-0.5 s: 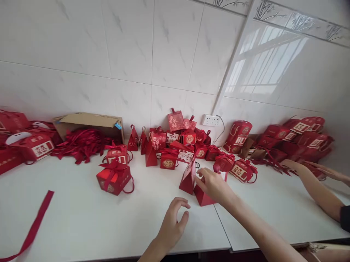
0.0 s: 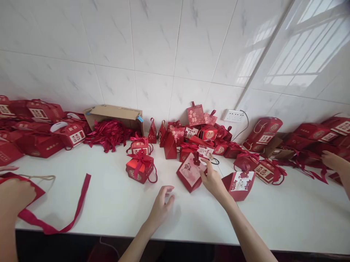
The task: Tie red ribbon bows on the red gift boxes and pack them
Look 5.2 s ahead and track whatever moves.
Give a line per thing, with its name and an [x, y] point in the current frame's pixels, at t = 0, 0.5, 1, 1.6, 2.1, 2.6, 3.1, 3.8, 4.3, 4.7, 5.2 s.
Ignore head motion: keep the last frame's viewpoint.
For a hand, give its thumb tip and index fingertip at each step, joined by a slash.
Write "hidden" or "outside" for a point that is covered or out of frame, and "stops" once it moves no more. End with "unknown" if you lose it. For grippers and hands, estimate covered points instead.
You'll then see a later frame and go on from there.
red tapered gift box with pink wedding couple picture: [191, 172] [176, 187] [191, 195] [193, 197] [194, 195] [195, 194] [196, 193] [197, 192] [210, 188] [250, 205] [307, 255]
left hand: [173, 195]/[174, 190] [171, 175]/[171, 172] [189, 213]/[191, 196] [196, 177]/[194, 177] [195, 177]/[199, 179] [196, 174]/[199, 173] [191, 180]/[201, 173] [192, 180]/[198, 174] [200, 201]/[186, 171] [224, 196]/[220, 180] [271, 223]/[262, 211]
right hand: [202, 170]/[200, 162] [186, 179]/[184, 173] [192, 188]/[192, 175] [196, 184]/[196, 182] [197, 183]/[197, 184] [200, 184]/[195, 182] [199, 183]/[202, 177] [198, 182]/[201, 181] [231, 182]/[227, 180] unknown

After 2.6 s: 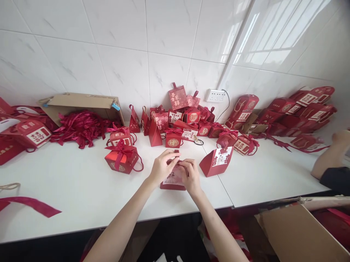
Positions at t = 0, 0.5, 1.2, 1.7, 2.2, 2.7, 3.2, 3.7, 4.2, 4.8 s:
red tapered gift box with pink wedding couple picture: [174, 176] [175, 176] [176, 177] [188, 169] [209, 181] [247, 208] [309, 259] outside outside outside
left hand: [178, 158]/[182, 156] [174, 164]/[182, 156] [174, 163]/[180, 157] [183, 181]/[169, 156] [201, 174]/[198, 159] [241, 189]/[234, 180] outside/[280, 217] outside outside [347, 250]/[340, 247]
right hand: [182, 166]/[178, 165] [182, 165]/[184, 159] [181, 164]/[183, 163] [211, 160]/[208, 158] unknown

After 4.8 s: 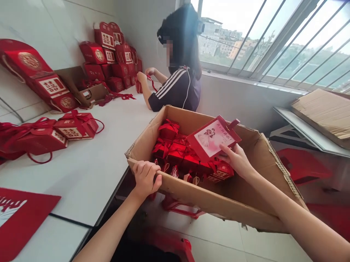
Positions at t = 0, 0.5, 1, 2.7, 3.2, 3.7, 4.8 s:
red tapered gift box with pink wedding couple picture: [214, 139] [201, 154] hidden hidden hidden hidden hidden
red tapered gift box with white cartoon picture: [19, 218] [19, 218] [19, 218] [19, 218] [19, 218] outside hidden
right hand: [219, 144]/[220, 139] [212, 151]/[207, 150] unknown

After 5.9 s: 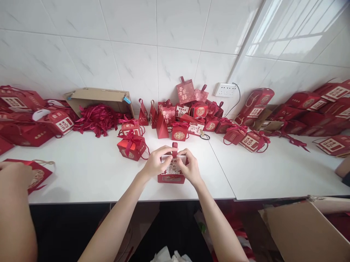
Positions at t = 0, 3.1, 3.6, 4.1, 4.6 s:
red hexagonal gift box with ribbon bow and bright red lid: [132, 147] [132, 147] [137, 152] [153, 172] [158, 173]
left hand: [171, 156]/[178, 151] [173, 143]/[169, 134] [126, 143]/[128, 142] [143, 166]/[146, 164] [155, 189]/[159, 189]

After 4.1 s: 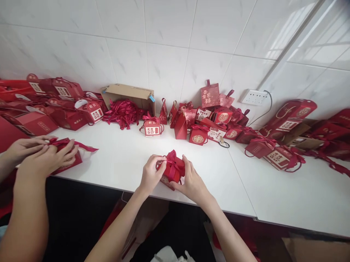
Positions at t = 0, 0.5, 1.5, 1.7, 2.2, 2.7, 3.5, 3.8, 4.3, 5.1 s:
red hexagonal gift box with ribbon bow and bright red lid: [172, 170] [177, 172] [180, 175] stops
left hand: [164, 162]/[167, 161] [175, 187]/[179, 188] [176, 169]/[176, 171] [176, 167]/[175, 172] [176, 167]/[176, 171] [177, 167]/[178, 170] [179, 168]/[179, 171] [180, 168]/[179, 171] [179, 167]/[179, 171] [171, 166]/[168, 170]
right hand: [173, 183]/[181, 155] [183, 186]/[180, 165] [181, 185]/[177, 186] [180, 186]/[175, 187] [178, 188]/[175, 191] [201, 174]/[199, 186] [193, 185]/[197, 190] [173, 186]/[171, 186] [176, 194]/[173, 193] [187, 163]/[189, 168]

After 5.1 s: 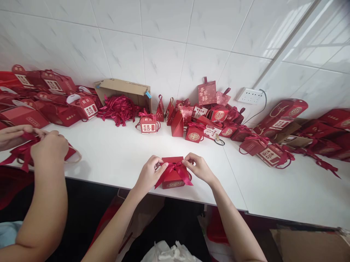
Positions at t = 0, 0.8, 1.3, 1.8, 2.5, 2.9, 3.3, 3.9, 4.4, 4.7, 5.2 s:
left hand: [166, 163]/[163, 167] [164, 162]/[166, 161] [168, 161]/[169, 162] [169, 164]/[171, 168] [139, 168]/[141, 169] [179, 168]/[177, 168] [177, 170]/[176, 170] [177, 169]/[176, 170] [170, 162]/[164, 170] [170, 165]/[166, 172] [169, 165]/[165, 173]
right hand: [182, 160]/[184, 165] [167, 187]/[169, 174] [163, 184]/[166, 182] [171, 169]/[173, 171] [172, 194]/[171, 178] [180, 184]/[173, 184] [185, 185]/[185, 182] [190, 182]/[193, 194] [182, 164]/[186, 170] [184, 163]/[188, 171] [187, 162]/[191, 169]

